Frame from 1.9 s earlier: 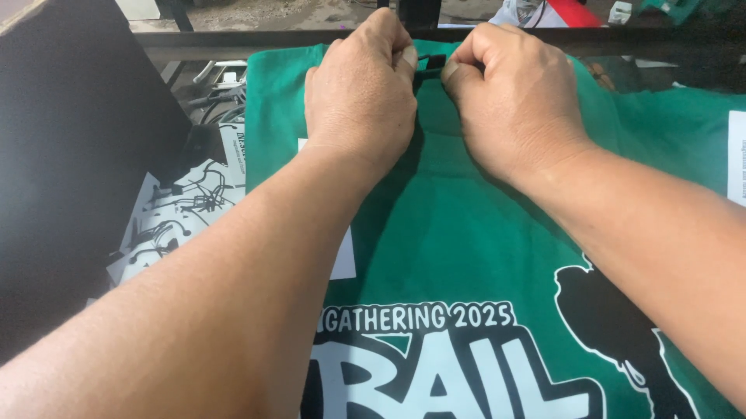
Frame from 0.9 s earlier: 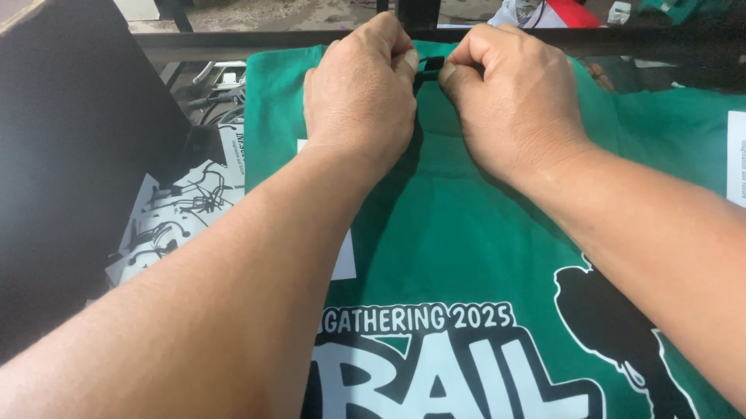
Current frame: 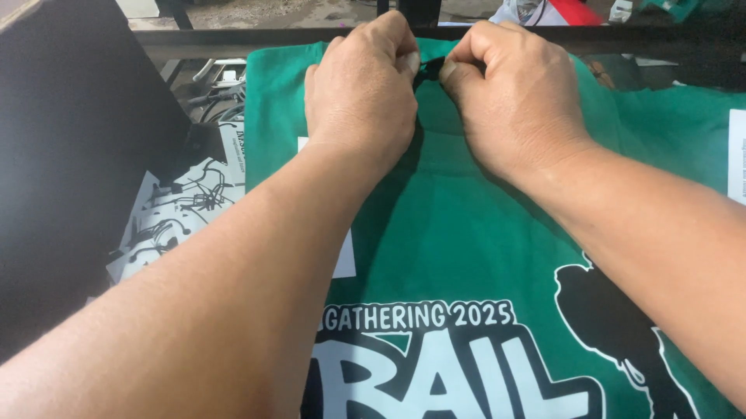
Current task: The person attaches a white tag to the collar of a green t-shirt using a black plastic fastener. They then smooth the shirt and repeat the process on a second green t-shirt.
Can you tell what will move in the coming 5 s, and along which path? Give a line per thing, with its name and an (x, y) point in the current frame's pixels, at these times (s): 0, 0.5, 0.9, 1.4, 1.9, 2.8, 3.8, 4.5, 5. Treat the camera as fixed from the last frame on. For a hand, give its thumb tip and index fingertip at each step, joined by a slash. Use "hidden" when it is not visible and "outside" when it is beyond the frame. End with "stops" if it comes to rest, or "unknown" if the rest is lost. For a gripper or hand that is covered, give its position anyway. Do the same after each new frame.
left hand: (400, 64)/(409, 71) (398, 48)/(399, 56) (414, 44)/(411, 55) (419, 50)/(412, 57) (433, 58)/(418, 60) (406, 55)/(401, 61) (397, 67)/(405, 73) (408, 66)/(405, 70) (407, 63)/(409, 70)
right hand: (449, 68)/(454, 77) (451, 68)/(453, 79) (436, 71)/(436, 56) (435, 59)/(448, 65) (450, 57)/(458, 58) (455, 70)/(458, 79) (453, 66)/(457, 80) (452, 71)/(455, 81) (449, 73)/(456, 88)

